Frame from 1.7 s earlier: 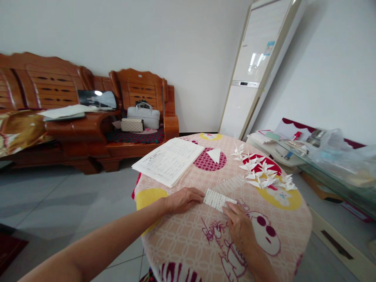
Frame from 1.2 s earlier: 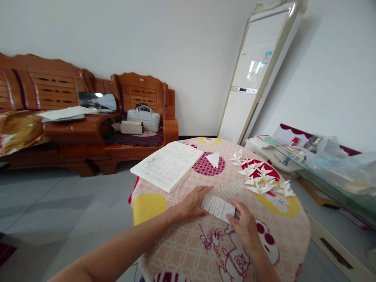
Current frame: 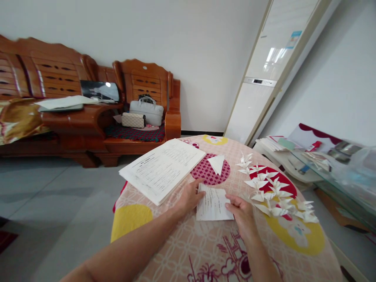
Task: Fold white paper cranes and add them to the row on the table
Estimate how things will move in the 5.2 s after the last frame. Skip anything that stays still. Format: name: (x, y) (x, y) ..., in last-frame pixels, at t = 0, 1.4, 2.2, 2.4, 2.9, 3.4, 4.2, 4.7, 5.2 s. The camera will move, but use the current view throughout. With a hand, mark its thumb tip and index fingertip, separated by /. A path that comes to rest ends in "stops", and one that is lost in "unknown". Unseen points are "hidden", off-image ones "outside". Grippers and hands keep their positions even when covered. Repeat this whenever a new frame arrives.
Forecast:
white printed origami paper: (214, 204) (211, 210) (212, 209) (212, 209) (212, 210) (213, 210) (212, 206) (211, 207) (209, 210)
left hand: (203, 192)/(205, 179) (207, 203)/(208, 199) (207, 204)/(210, 199) (203, 204)/(208, 199) (203, 205)/(207, 200) (204, 203)/(205, 206) (206, 200)/(208, 203) (209, 200)/(211, 201) (212, 204)/(213, 206)
right hand: (225, 204)/(225, 196) (223, 210)/(220, 213) (226, 210)/(221, 211) (227, 210)/(222, 211) (227, 210)/(221, 210) (227, 212)/(222, 213) (225, 212)/(221, 212) (225, 210)/(222, 212) (222, 208)/(217, 208)

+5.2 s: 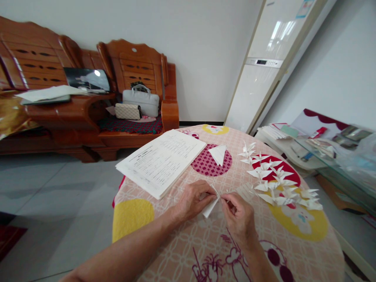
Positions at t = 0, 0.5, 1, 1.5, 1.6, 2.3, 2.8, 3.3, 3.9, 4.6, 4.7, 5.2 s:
left hand: (215, 196)/(216, 198) (216, 197)/(215, 198) (217, 198)/(214, 200) (217, 200)/(216, 201) (217, 200)/(216, 201) (218, 201)/(218, 199) (218, 199)/(217, 200) (216, 196)/(216, 190) (213, 198)/(218, 202) (209, 213)/(220, 212) (209, 216)/(220, 214) (208, 225)/(220, 224)

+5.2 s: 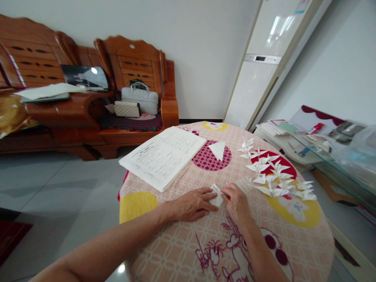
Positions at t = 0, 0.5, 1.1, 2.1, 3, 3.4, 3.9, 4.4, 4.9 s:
left hand: (209, 214)/(220, 213) (210, 214)/(221, 215) (214, 200)/(218, 191) (218, 183)/(210, 190) (220, 188)/(214, 193) (219, 189)/(214, 195) (214, 183)/(210, 190) (217, 188)/(209, 191) (214, 182)/(207, 190)
right hand: (225, 194)/(218, 194) (216, 197)/(210, 194) (222, 192)/(220, 183) (221, 192)/(220, 200) (221, 189)/(218, 199) (219, 190)/(218, 199) (217, 195)/(218, 204) (216, 197)/(215, 200) (215, 197)/(214, 200)

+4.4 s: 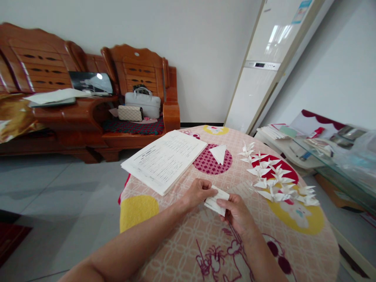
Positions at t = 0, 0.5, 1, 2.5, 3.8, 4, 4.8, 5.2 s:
left hand: (218, 192)/(210, 195) (215, 186)/(208, 194) (218, 190)/(210, 196) (214, 200)/(219, 204) (218, 204)/(219, 205) (219, 203)/(219, 205) (218, 204)/(218, 205) (218, 206)/(218, 205)
right hand: (217, 201)/(216, 204) (216, 201)/(215, 204) (217, 201)/(217, 207) (228, 206)/(220, 206) (224, 207)/(219, 207) stops

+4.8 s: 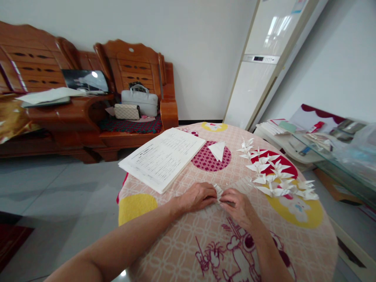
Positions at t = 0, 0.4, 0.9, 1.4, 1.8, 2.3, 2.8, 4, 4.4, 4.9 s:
left hand: (217, 201)/(217, 202) (217, 203)/(217, 202) (213, 197)/(216, 201) (209, 195)/(213, 200) (215, 198)/(214, 200) (215, 196)/(214, 197) (215, 195)/(213, 197) (204, 196)/(207, 195) (205, 193)/(207, 194) (207, 192)/(206, 195)

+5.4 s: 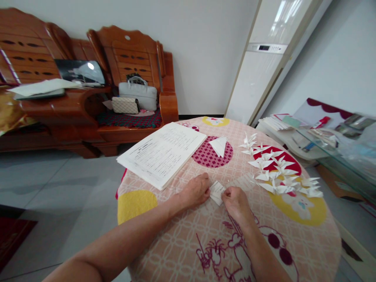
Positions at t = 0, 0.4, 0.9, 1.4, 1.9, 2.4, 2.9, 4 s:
white printed origami paper: (216, 192) (216, 193) (218, 191) (219, 191) (221, 193) (220, 189) (222, 181) (224, 187)
left hand: (207, 189)/(207, 191) (207, 189)/(207, 192) (213, 197)/(219, 202) (215, 202)/(218, 205) (212, 199)/(220, 203) (213, 187)/(217, 185) (217, 180)/(214, 186) (216, 181)/(214, 186)
right hand: (224, 195)/(222, 199) (224, 195)/(222, 198) (224, 195)/(223, 198) (223, 197)/(224, 199) (230, 190)/(230, 194) (223, 189)/(224, 193) (227, 186)/(225, 186) (223, 189)/(220, 188)

